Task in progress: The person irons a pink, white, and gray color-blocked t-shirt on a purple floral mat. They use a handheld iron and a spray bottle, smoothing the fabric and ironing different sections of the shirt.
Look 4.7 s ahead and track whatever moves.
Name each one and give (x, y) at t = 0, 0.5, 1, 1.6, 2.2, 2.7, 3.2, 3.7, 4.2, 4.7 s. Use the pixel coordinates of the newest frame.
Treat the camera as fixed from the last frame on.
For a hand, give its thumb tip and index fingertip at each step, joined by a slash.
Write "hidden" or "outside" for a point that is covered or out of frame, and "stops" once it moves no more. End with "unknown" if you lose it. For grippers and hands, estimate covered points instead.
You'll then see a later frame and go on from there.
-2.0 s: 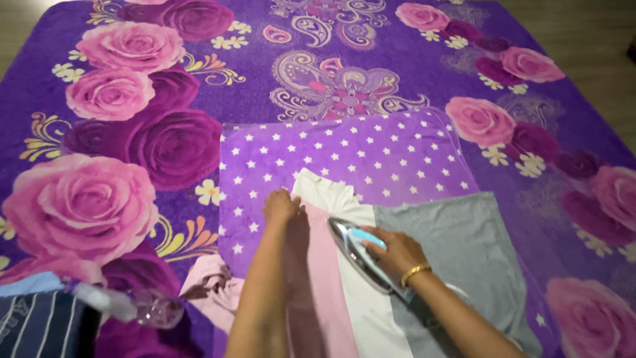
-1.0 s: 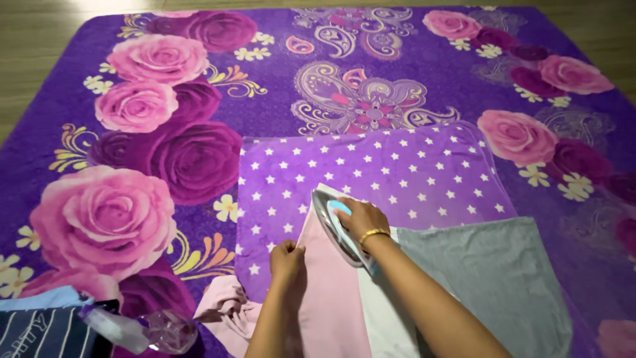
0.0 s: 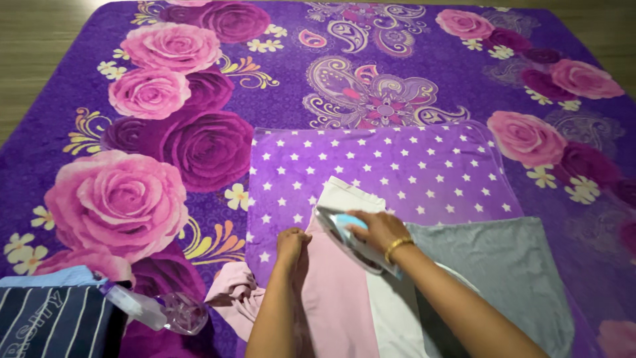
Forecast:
blue and white clothes iron: (356, 240) (352, 234) (373, 233) (399, 253) (410, 270) (507, 268) (453, 294) (543, 258) (461, 251) (447, 241)
left hand: (309, 237)/(306, 241) (309, 236)/(305, 241) (309, 236)/(306, 238) (308, 232)/(308, 234) (306, 227)/(296, 231) (295, 247)/(289, 250) (289, 250)/(280, 254) (379, 241)/(374, 218) (373, 237)/(358, 214) (365, 237)/(350, 214)
right hand: (348, 228)/(350, 214) (344, 219)/(347, 205) (370, 218)/(377, 205) (397, 235)/(405, 224) (410, 263)/(406, 245) (497, 255)/(516, 254) (435, 295)/(451, 281) (529, 236)/(547, 252) (452, 253)/(465, 242) (427, 232)/(446, 231)

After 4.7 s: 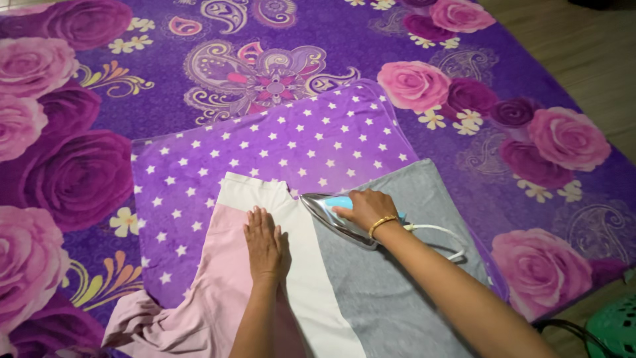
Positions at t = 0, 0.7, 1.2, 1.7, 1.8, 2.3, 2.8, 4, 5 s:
blue and white clothes iron: (346, 218) (447, 197) (395, 249) (414, 228) (437, 217) (529, 194) (518, 212) stops
pink, white and gray t-shirt: (323, 278) (323, 278) (323, 278) (323, 278) (323, 278) (323, 278) (323, 278) (254, 102) (315, 238)
left hand: (280, 230)/(262, 210) (317, 222)/(309, 203) (303, 203)/(303, 199) (298, 213)/(295, 204) (302, 214)/(297, 205) (305, 208)/(299, 197) (272, 201)/(277, 180) (106, 35)/(84, 5) outside
right hand: (334, 212)/(356, 205) (442, 173)/(464, 184) (395, 255)/(403, 238) (410, 228)/(422, 216) (428, 210)/(444, 203) (496, 186)/(523, 186) (421, 192)/(423, 195) (421, 45)/(421, 33) (410, 278)/(405, 275)

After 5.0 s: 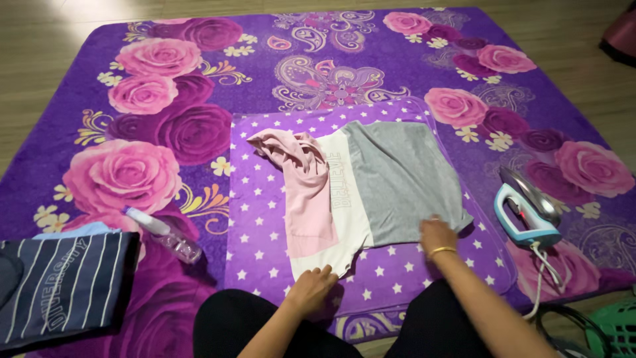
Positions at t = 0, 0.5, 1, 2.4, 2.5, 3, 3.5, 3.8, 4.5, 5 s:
blue and white clothes iron: (526, 208) (526, 208) (526, 208) (526, 208) (526, 208) (526, 208) (526, 208) (511, 200) (505, 194) (345, 253)
left hand: (328, 291)/(330, 281) (311, 273)/(303, 266) (297, 276)/(296, 271) (356, 255)/(347, 233) (359, 255)/(356, 235) (361, 258)/(353, 234) (392, 245)/(382, 221) (392, 238)/(386, 221) (294, 235)/(287, 227) (281, 267)/(278, 260)
right hand: (428, 232)/(425, 232) (352, 265)/(355, 261) (357, 270)/(361, 266) (393, 238)/(391, 243) (405, 232)/(403, 238) (440, 225)/(443, 227) (474, 205)/(477, 203) (488, 198)/(489, 193) (508, 182)/(514, 169) (346, 245)/(344, 228)

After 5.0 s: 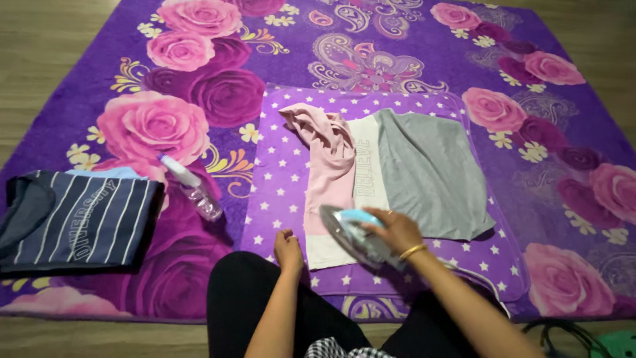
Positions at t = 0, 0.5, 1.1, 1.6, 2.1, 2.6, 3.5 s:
blue and white clothes iron: (360, 235) (349, 257) (343, 246) (342, 242) (347, 259) (346, 258) (568, 250)
left hand: (292, 237)/(290, 230) (297, 236)/(295, 232) (301, 242)/(301, 238) (303, 242)/(304, 240) (290, 232)/(288, 231) (276, 226)/(280, 228) (302, 220)/(290, 222)
right hand: (364, 227)/(364, 210) (360, 255)/(356, 236) (350, 239)/(350, 223) (348, 236)/(350, 220) (355, 261)/(345, 243) (350, 264)/(339, 244) (535, 242)/(532, 236)

